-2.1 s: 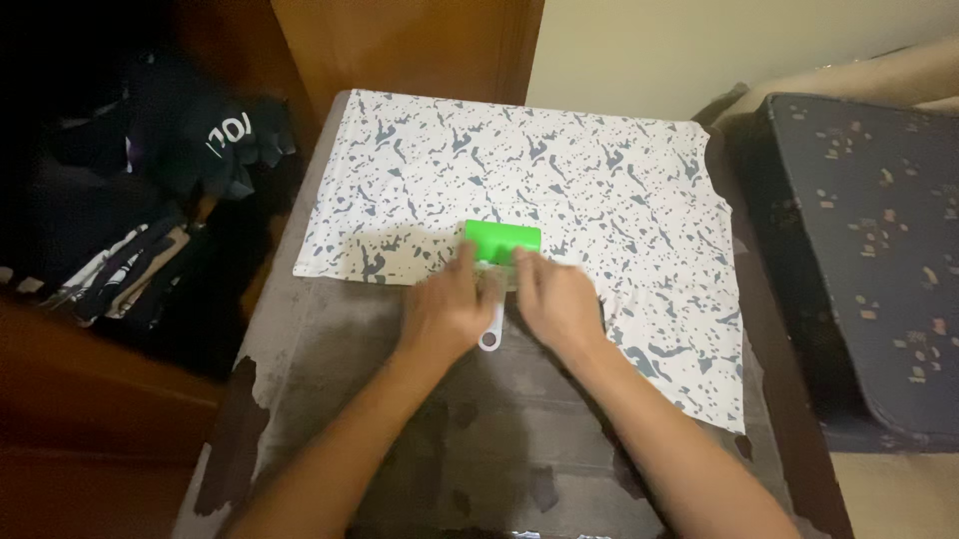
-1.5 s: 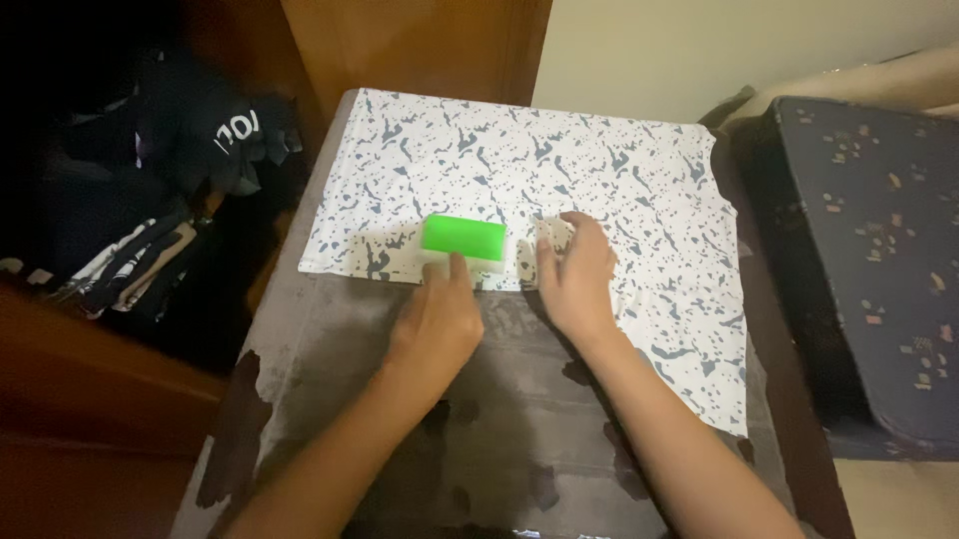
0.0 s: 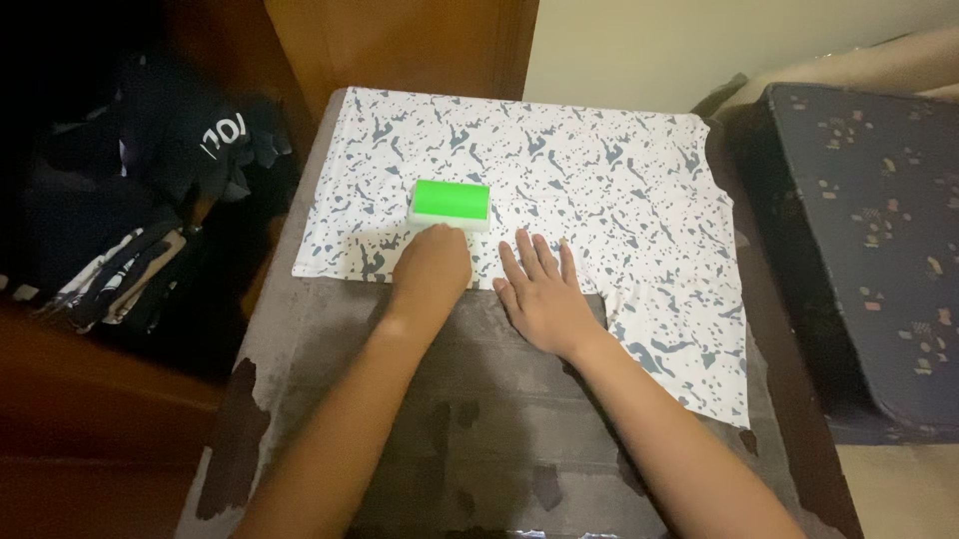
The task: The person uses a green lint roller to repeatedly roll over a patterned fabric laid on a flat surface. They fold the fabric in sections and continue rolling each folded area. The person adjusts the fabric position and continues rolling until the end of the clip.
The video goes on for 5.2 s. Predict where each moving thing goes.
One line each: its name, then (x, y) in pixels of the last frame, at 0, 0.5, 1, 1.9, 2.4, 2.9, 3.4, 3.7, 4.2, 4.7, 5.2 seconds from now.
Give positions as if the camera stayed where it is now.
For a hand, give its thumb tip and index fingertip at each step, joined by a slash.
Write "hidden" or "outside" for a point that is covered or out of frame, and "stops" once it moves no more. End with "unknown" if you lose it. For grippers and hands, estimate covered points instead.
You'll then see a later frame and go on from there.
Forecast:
green lint roller with white handle: (450, 207) (453, 200) (452, 215) (444, 267) (446, 263) (400, 266) (405, 251) (404, 243) (403, 228) (408, 206) (410, 199)
left hand: (451, 251)/(452, 258) (455, 242)/(453, 249) (457, 264)/(455, 268) (445, 315)/(441, 321) (452, 314)/(449, 319) (400, 306)/(391, 318) (410, 300)/(402, 303) (409, 287)/(404, 293) (406, 269)/(400, 276) (408, 242)/(404, 239) (410, 236)/(410, 234)
right hand: (500, 284)/(506, 244) (500, 285)/(506, 245) (502, 283)/(507, 244) (500, 284)/(506, 244) (501, 284)/(507, 244) (471, 304)/(468, 260) (469, 313)/(463, 272) stops

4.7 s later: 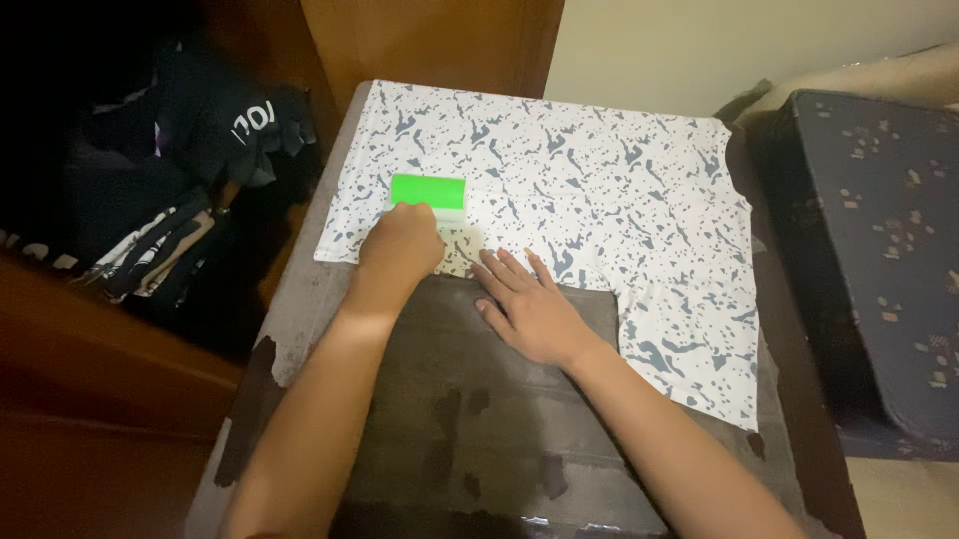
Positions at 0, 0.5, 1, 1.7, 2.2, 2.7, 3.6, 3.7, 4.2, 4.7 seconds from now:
green lint roller with white handle: (427, 198) (429, 191) (427, 213) (422, 244) (420, 257) (410, 252) (382, 241) (383, 233) (385, 202) (391, 187)
left hand: (425, 234)/(421, 230) (428, 228)/(427, 225) (425, 249)/(426, 249) (424, 292)/(421, 294) (417, 308)/(418, 310) (403, 288)/(395, 299) (379, 282)/(376, 285) (383, 268)/(377, 274) (392, 239)/(381, 250) (394, 222)/(387, 227)
right hand: (483, 305)/(478, 266) (483, 303)/(478, 264) (483, 306)/(479, 265) (484, 304)/(479, 263) (483, 305)/(479, 264) (482, 300)/(474, 256) (455, 281)/(454, 242) stops

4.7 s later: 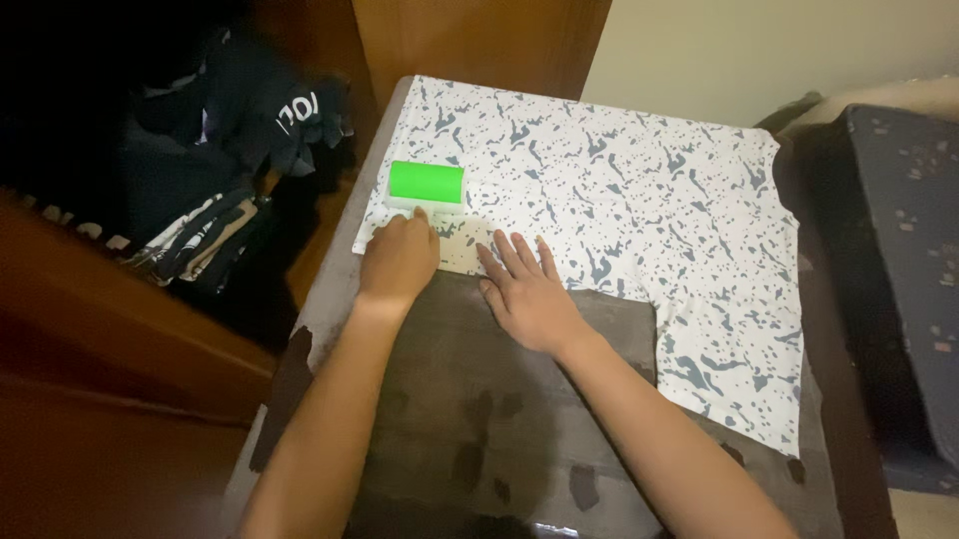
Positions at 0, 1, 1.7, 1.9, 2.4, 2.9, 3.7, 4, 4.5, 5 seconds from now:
green lint roller with white handle: (426, 189) (416, 241) (412, 252) (385, 236) (375, 242) (379, 216) (384, 201) (387, 186) (385, 196) (381, 215)
left hand: (427, 225)/(419, 229) (415, 278)/(407, 285) (411, 288)/(404, 292) (384, 268)/(378, 283) (371, 273)/(368, 279) (378, 247)/(374, 256) (382, 232)/(373, 228) (382, 224)/(377, 224) (378, 231)/(378, 230) (378, 250)/(373, 256)
right hand: (485, 286)/(485, 247) (485, 286)/(483, 246) (485, 285)/(483, 246) (486, 285)/(479, 246) (469, 298)/(463, 260) stops

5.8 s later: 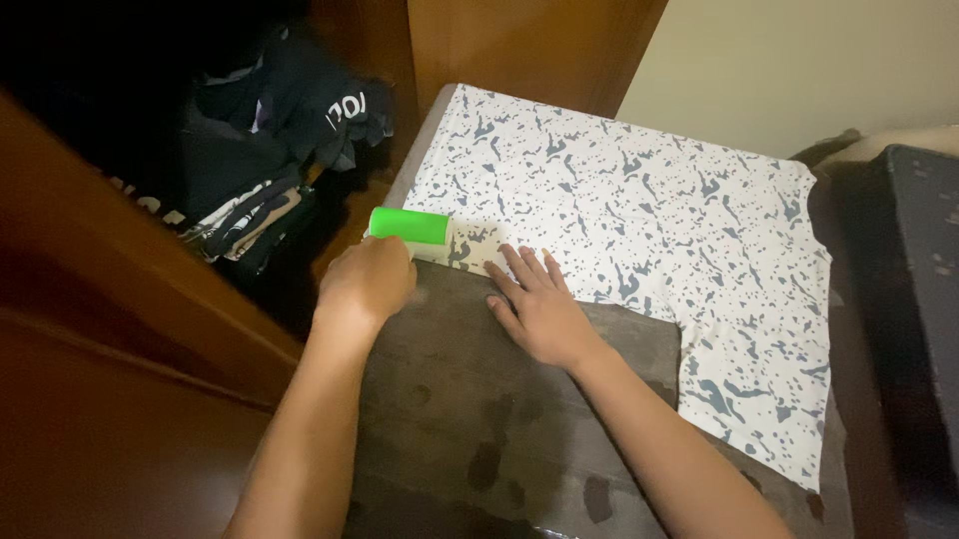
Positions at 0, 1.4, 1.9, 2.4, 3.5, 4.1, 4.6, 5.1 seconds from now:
green lint roller with white handle: (409, 232) (588, 240) (588, 240) (588, 240) (588, 289) (703, 269) (736, 271) (838, 306)
white shirt with gray splatter pattern: (631, 222) (631, 222) (631, 221) (629, 227) (604, 259) stops
left hand: (403, 265)/(393, 268) (501, 268)/(494, 242) (463, 262)/(471, 261) (462, 268)/(466, 269) (573, 328)/(569, 247) (712, 296)/(699, 250) (690, 315)/(697, 285) (696, 340)/(688, 299)
right hand: (493, 301)/(491, 263) (689, 355)/(718, 311) (726, 430)/(735, 419) (725, 448)/(737, 432) (706, 363)/(708, 364) (721, 307)/(698, 315) (745, 314)/(776, 285) (859, 345)/(864, 338)

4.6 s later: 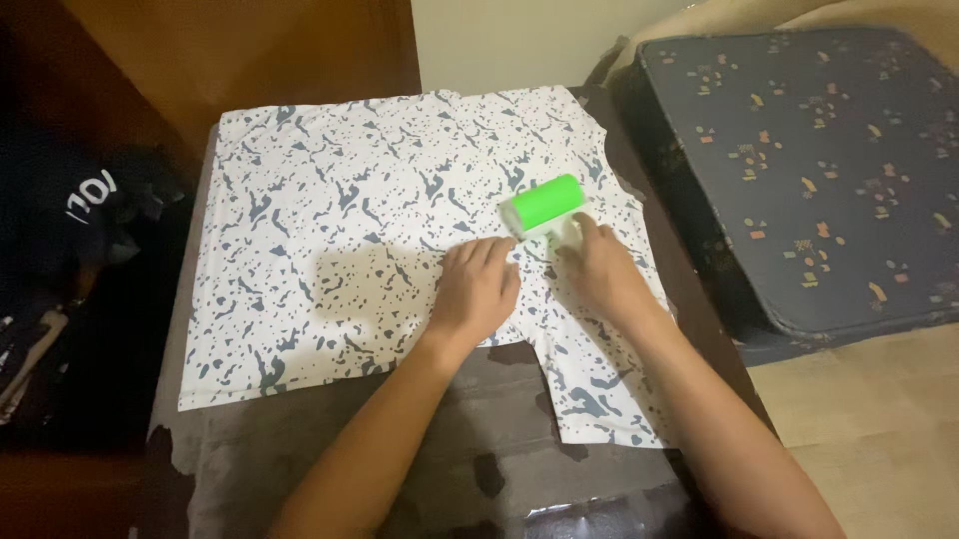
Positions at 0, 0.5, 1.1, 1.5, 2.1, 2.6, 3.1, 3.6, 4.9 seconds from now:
green lint roller with white handle: (545, 210) (633, 208) (617, 189) (610, 168) (620, 194) (618, 195) (581, 222) (565, 193) (562, 191)
left hand: (515, 267)/(512, 237) (532, 286)/(517, 251) stops
right hand: (560, 247)/(576, 211) (653, 236)/(658, 228) (643, 209)/(647, 203) (624, 199)/(631, 198) (642, 219)/(646, 210) (637, 218)/(644, 209) (608, 235)/(614, 231) (578, 224)/(592, 227) (569, 224)/(581, 227)

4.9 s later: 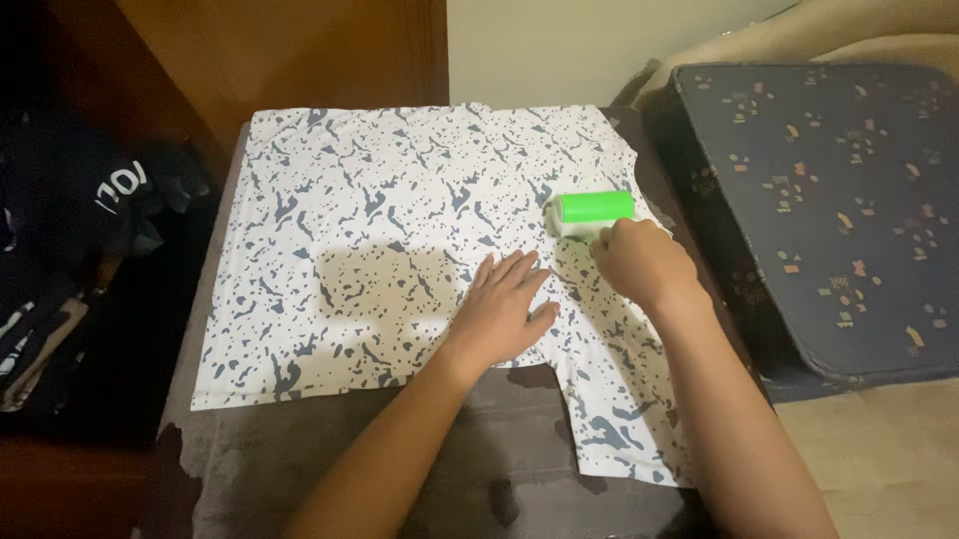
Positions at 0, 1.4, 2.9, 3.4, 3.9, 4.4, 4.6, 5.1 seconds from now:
green lint roller with white handle: (593, 213) (543, 217) (543, 234) (546, 257) (505, 261) (497, 230) (493, 223) (493, 218)
left hand: (554, 307)/(543, 270) (500, 275)/(485, 244) (499, 277)/(482, 245) (477, 274)/(476, 248) (443, 281)/(426, 247) stops
right hand: (600, 247)/(611, 251) (545, 254)/(556, 263) (547, 272)/(559, 282) (559, 288)/(573, 302) (509, 303)/(524, 317) (506, 267)/(518, 287) (499, 264)/(509, 271) (499, 263)/(508, 269)

